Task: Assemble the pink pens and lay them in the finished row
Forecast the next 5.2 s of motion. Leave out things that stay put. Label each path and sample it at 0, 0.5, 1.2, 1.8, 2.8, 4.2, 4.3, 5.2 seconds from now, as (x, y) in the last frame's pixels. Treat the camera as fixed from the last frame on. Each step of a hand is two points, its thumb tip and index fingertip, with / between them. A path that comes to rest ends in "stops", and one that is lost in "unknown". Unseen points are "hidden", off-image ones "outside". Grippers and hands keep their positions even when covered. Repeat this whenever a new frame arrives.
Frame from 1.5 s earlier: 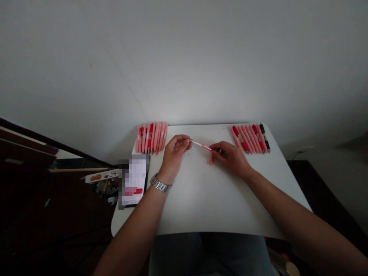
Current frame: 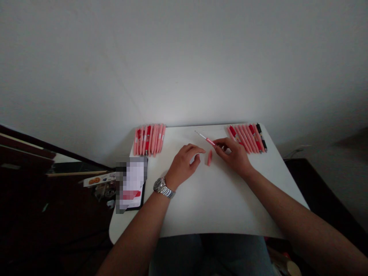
pink pen barrel with refill: (213, 144) (215, 142) (215, 142) (216, 143) (210, 150) stops
pink pen grip tip section: (209, 158) (208, 157) (205, 153) (193, 140) (180, 139) (187, 141) (189, 142) (192, 144)
left hand: (198, 156)/(207, 153) (209, 165)/(215, 161) (200, 157)/(205, 155) (193, 146)/(190, 139) (182, 140)/(177, 140) (189, 143)/(186, 141) (190, 143)/(187, 142) (195, 146)/(191, 144)
right hand: (215, 147)/(213, 144) (217, 145)/(215, 141) (216, 145)/(215, 142) (217, 146)/(216, 143) (214, 153)/(211, 150) (212, 154)/(209, 151) stops

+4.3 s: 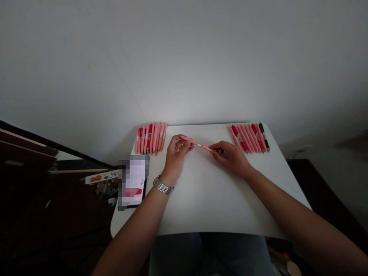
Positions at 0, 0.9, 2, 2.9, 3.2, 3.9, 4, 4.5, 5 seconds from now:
left hand: (190, 141)/(187, 140) (195, 144)/(191, 142) (196, 144)/(196, 141) (191, 141)/(191, 138) stops

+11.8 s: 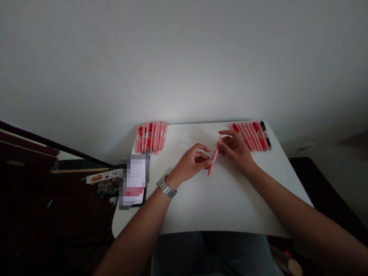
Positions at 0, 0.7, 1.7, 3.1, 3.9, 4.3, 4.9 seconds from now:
pink pen barrel with refill: (217, 150) (215, 150) (215, 150) (215, 146) (212, 139) (219, 140) (220, 137)
pink pen grip tip section: (211, 167) (211, 167) (211, 167) (202, 154) (195, 146) (207, 152) (211, 149)
left hand: (215, 162)/(210, 153) (215, 162)/(205, 157) (214, 161)/(206, 158) (205, 151)/(199, 149) (199, 144)/(193, 144) (210, 153)/(205, 149) (211, 153)/(206, 152)
right hand: (218, 144)/(219, 134) (217, 144)/(218, 137) (216, 144)/(218, 137) (219, 143)/(220, 134) (217, 143)/(218, 141) (218, 144)/(217, 146) (213, 149)/(214, 149)

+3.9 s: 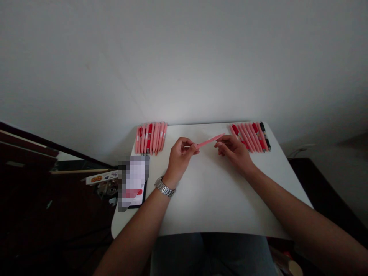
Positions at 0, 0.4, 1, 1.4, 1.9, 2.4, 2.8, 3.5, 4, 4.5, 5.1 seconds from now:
pink pen barrel with refill: (211, 140) (218, 141) (219, 138) (225, 133) (230, 127) (229, 131) (227, 134) (229, 134) stops
pink pen grip tip section: (195, 147) (207, 153) (211, 151) (219, 149) hidden hidden hidden hidden hidden hidden (237, 145)
left hand: (198, 145)/(193, 145) (209, 154)/(204, 150) (210, 155)/(206, 153) (195, 145)/(194, 147) (195, 146)/(194, 147) (195, 146)/(194, 147) (196, 146)/(195, 148) (196, 146)/(194, 148) (195, 145)/(194, 147) stops
right hand: (217, 145)/(217, 142) (217, 145)/(216, 147) (212, 150)/(214, 150) (221, 142)/(223, 143) (232, 136)/(231, 135) (232, 138)/(231, 137) (230, 139)/(230, 139) (233, 138)/(230, 132) (233, 138)/(230, 132) (217, 147)/(220, 150) (213, 151)/(216, 153)

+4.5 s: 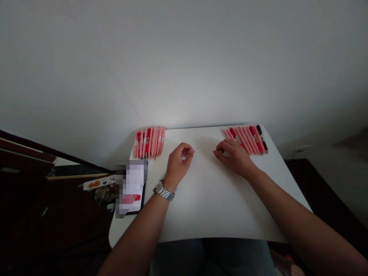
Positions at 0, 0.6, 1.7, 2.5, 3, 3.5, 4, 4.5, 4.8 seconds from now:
pink retractable pen: (162, 141) (162, 141) (161, 139) (182, 138) (203, 149) (205, 154) stops
left hand: (194, 150)/(193, 152) (192, 150)/(191, 151) (155, 146)/(155, 137) (178, 144)/(180, 136) (195, 152)/(196, 143) (199, 155)/(201, 149) (199, 151)/(198, 148) (197, 149)/(201, 142) (198, 149)/(203, 146)
right hand: (215, 151)/(219, 154) (211, 155)/(215, 157) (211, 155)/(215, 157) (212, 155)/(216, 157) (213, 153)/(212, 145) (210, 156)/(209, 154) (211, 156)/(207, 153) (213, 156)/(206, 156) (211, 158)/(205, 156)

